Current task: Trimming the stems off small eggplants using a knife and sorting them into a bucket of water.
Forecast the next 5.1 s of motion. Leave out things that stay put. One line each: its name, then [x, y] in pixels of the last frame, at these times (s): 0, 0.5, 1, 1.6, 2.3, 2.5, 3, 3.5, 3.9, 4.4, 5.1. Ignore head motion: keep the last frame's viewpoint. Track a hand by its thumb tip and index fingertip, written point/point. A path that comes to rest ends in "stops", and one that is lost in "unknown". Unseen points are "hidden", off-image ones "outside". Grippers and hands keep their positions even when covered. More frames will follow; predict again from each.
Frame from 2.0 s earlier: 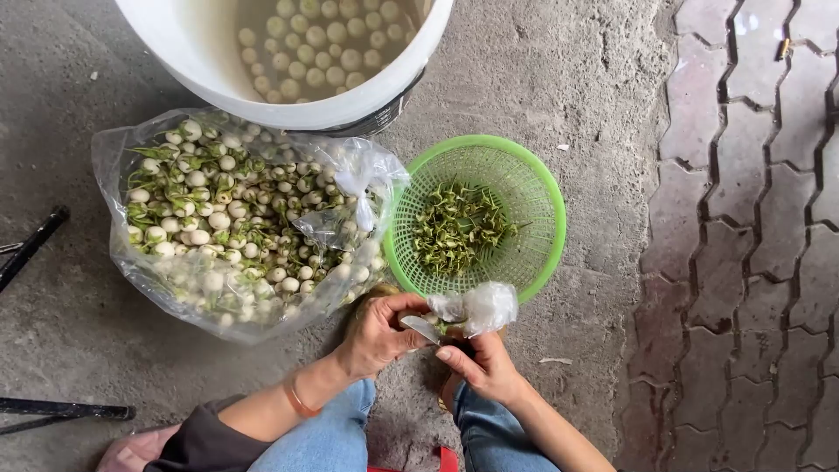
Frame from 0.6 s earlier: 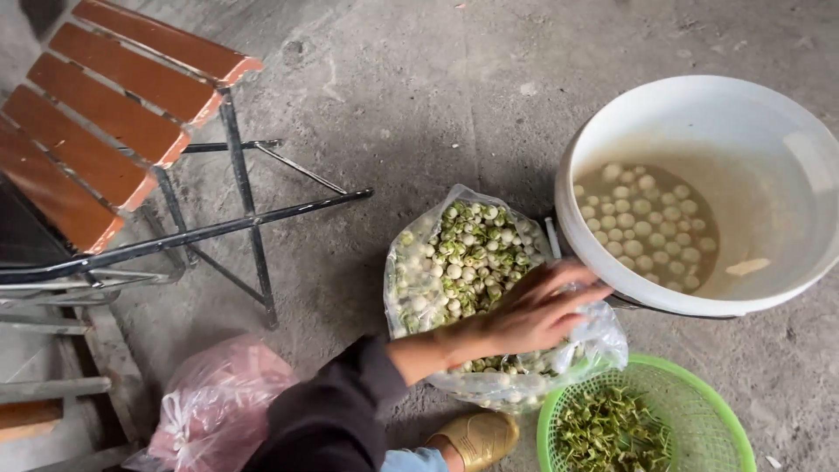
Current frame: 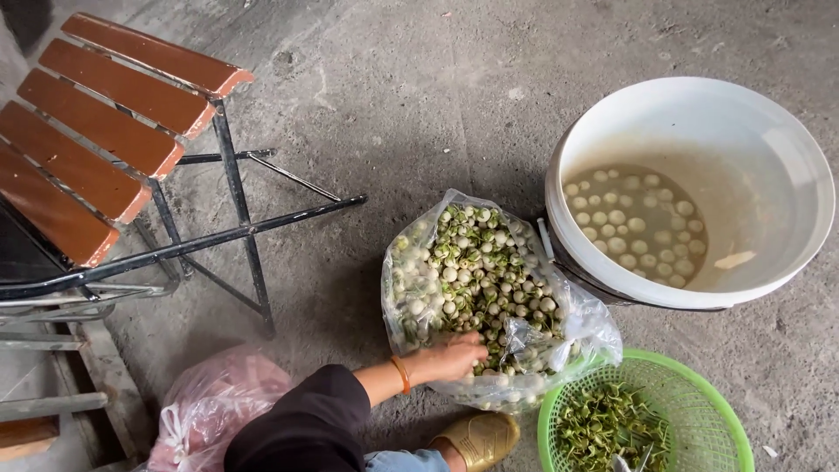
small white eggplant: hidden [524, 322] outside outside hidden hidden hidden hidden hidden outside outside
small white eggplant: hidden hidden hidden hidden hidden hidden [473, 320] [604, 470] outside outside outside
left hand: [485, 359]/[472, 361] [524, 328]/[526, 317] outside outside [489, 361]/[492, 354] [454, 351]/[456, 336] [472, 325]/[479, 317] outside/[599, 455] outside outside outside

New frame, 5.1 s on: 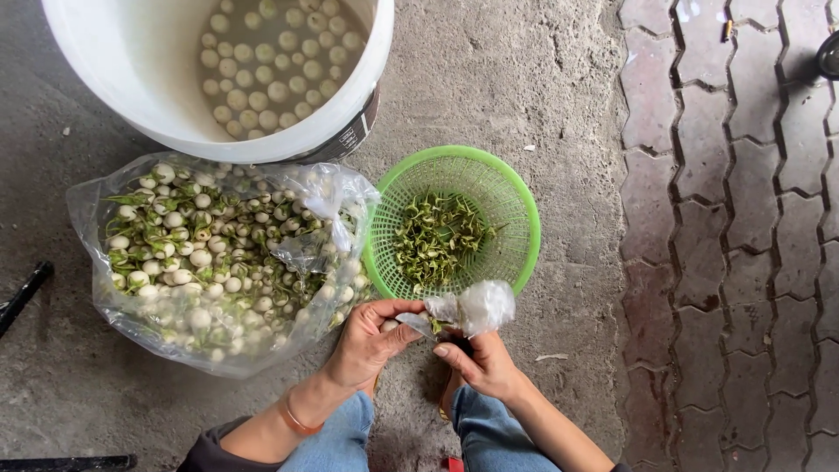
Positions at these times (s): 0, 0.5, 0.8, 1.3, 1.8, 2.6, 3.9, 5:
small knife with dark handle: [437, 336] [473, 331] [474, 324] [460, 324] [440, 331] [426, 338] [452, 333] [429, 343]
small white eggplant: [389, 326] [401, 334] [349, 316] hidden hidden hidden hidden hidden
small white eggplant: [422, 321] [436, 330] [355, 296] [329, 293] [301, 289] [385, 331] hidden hidden
small white eggplant: hidden hidden hidden hidden [321, 285] [409, 324] hidden [387, 323]
left hand: [419, 335]/[425, 305] [432, 340]/[439, 309] [356, 294]/[367, 287] [281, 278]/[274, 270] [317, 288]/[326, 280] [411, 339]/[411, 329] [230, 294]/[237, 289] [411, 333]/[419, 306]
right hand: [440, 350]/[437, 327] [478, 327]/[456, 315] [467, 315]/[474, 346] [454, 318]/[460, 355] [431, 345]/[421, 311] [428, 352]/[429, 345] [440, 329]/[451, 364] [429, 357]/[418, 330]

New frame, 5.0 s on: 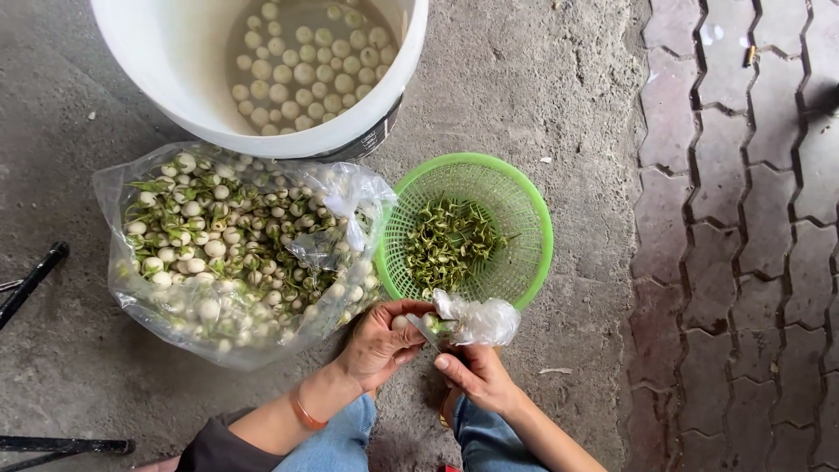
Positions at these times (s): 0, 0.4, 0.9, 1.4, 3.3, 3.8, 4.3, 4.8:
small knife with dark handle: [439, 347] [441, 338] [462, 345] [466, 340] hidden hidden hidden [468, 341]
small white eggplant: [400, 324] [403, 330] [401, 322] [386, 339] hidden hidden hidden hidden
small white eggplant: [430, 323] [431, 326] [434, 326] [407, 320] hidden hidden hidden [430, 329]
left hand: [424, 336]/[432, 309] [432, 342]/[435, 328] [429, 340]/[432, 315] [404, 324]/[418, 309] unknown
right hand: [439, 361]/[428, 333] [443, 353]/[439, 321] [458, 345]/[453, 359] [462, 343]/[441, 334] [429, 356]/[422, 337] [445, 348]/[438, 319] [475, 362]/[449, 330] [468, 352]/[464, 323]

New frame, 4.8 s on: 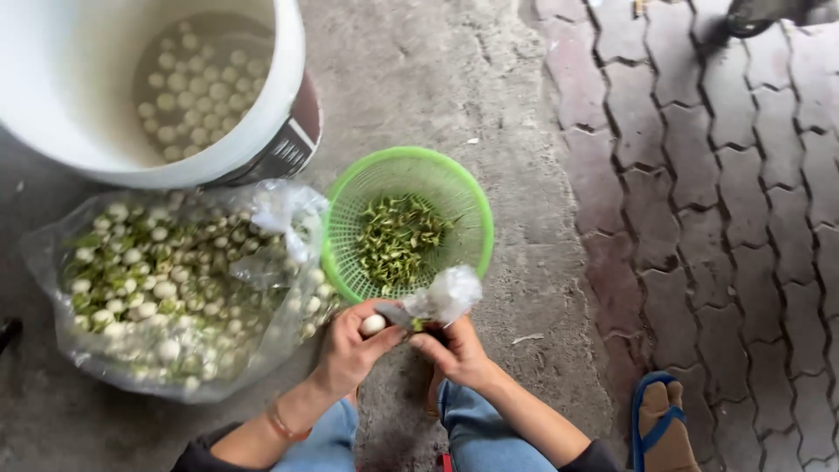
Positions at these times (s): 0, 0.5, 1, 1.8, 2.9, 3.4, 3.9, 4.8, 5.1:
small knife with dark handle: [416, 328] [433, 324] [437, 313] [408, 317] [398, 322] [402, 328] [413, 344] [403, 317] [400, 320]
small white eggplant: [374, 324] [359, 317] outside hidden hidden hidden hidden hidden hidden
small white eggplant: [404, 319] [390, 312] [13, 90] hidden hidden hidden hidden hidden hidden
small white eggplant: hidden hidden hidden [235, 274] [386, 307] [383, 311] hidden hidden hidden
left hand: [407, 330]/[406, 312] [381, 320]/[391, 302] [48, 146]/outside [236, 277]/[239, 267] [385, 316]/[386, 303] [383, 319]/[381, 305] [170, 252]/[153, 236] [253, 257]/[249, 242] [390, 302]/[392, 286]
right hand: [416, 338]/[409, 312] [427, 325]/[425, 325] [436, 292]/[441, 334] [395, 313]/[408, 343] [397, 327]/[409, 341] [401, 335]/[417, 363] [399, 330]/[398, 281] [392, 329]/[399, 350] [403, 325]/[398, 353]

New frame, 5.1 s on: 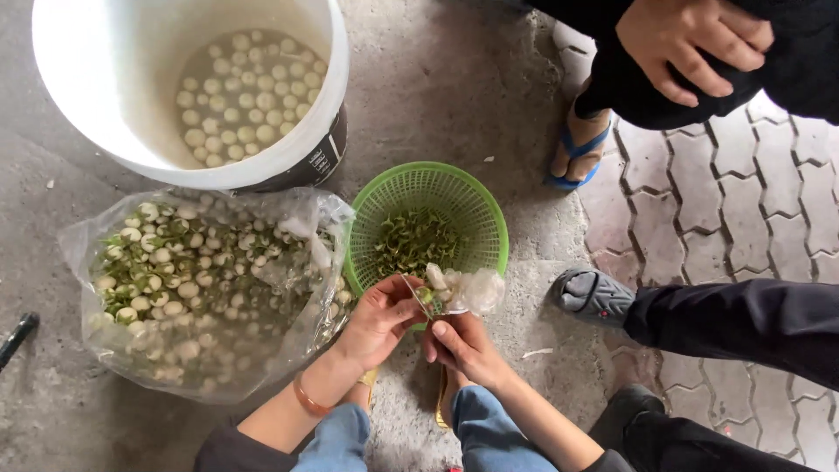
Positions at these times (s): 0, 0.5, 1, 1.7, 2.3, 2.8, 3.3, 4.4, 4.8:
small knife with dark handle: [431, 320] [437, 307] [449, 305] [473, 284] [467, 282] [438, 310] [422, 320] [451, 315] [453, 314]
small white eggplant: [422, 296] [425, 294] [428, 282] hidden hidden hidden [382, 304] [384, 301] hidden
left hand: [419, 303]/[420, 289] [429, 304]/[429, 287] [424, 285]/[425, 274] [263, 299]/[252, 311] [278, 338]/[274, 300] [258, 283]/[257, 270] [411, 309]/[410, 288] [423, 309]/[413, 283] [417, 301]/[419, 281]
right hand: [436, 324]/[427, 352] [435, 314]/[442, 311] [449, 305]/[444, 308] [474, 270]/[477, 316] [460, 260]/[446, 255] [435, 299]/[435, 314] [421, 327]/[432, 359] [441, 308]/[446, 333] [446, 304]/[452, 347]

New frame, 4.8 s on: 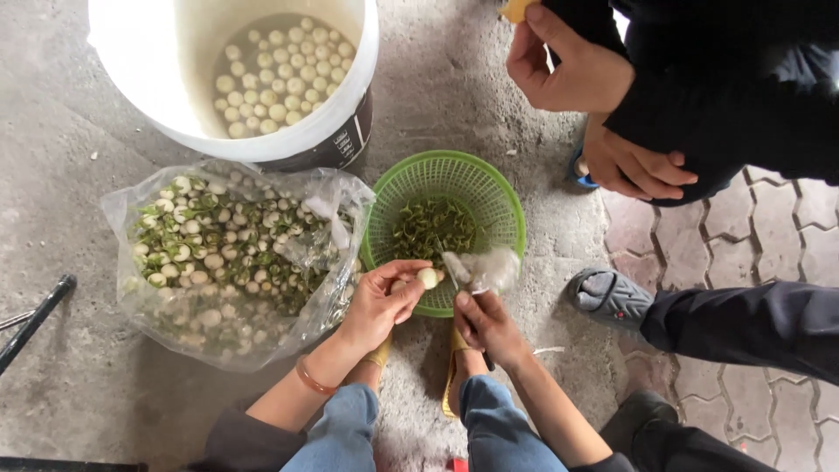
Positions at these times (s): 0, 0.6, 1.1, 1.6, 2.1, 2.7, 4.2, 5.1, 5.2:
small knife with dark handle: [463, 299] [478, 288] [466, 290] [450, 298] [424, 313] [429, 307] [483, 293] [466, 291] [465, 301]
small white eggplant: [427, 278] [379, 283] [382, 286] [384, 288] [386, 291] [393, 300] hidden hidden hidden
small white eggplant: hidden hidden hidden [290, 253] [409, 288] [420, 293] hidden hidden hidden
small white eggplant: hidden hidden hidden hidden hidden hidden hidden [407, 232] [424, 251]
left hand: [428, 283]/[432, 264] [379, 270]/[384, 266] [274, 281]/[270, 274] [294, 263]/[281, 249] [412, 294]/[410, 281] [427, 305]/[417, 303] [247, 305]/[220, 274] [399, 234]/[402, 218] [417, 257]/[417, 237]
right hand: [457, 288]/[460, 331] [479, 272]/[473, 302] [466, 280]/[462, 290] [447, 282]/[446, 314] [422, 316]/[426, 352] [437, 315]/[433, 319] [487, 279]/[469, 280] [469, 281]/[462, 315] [457, 286]/[454, 342]

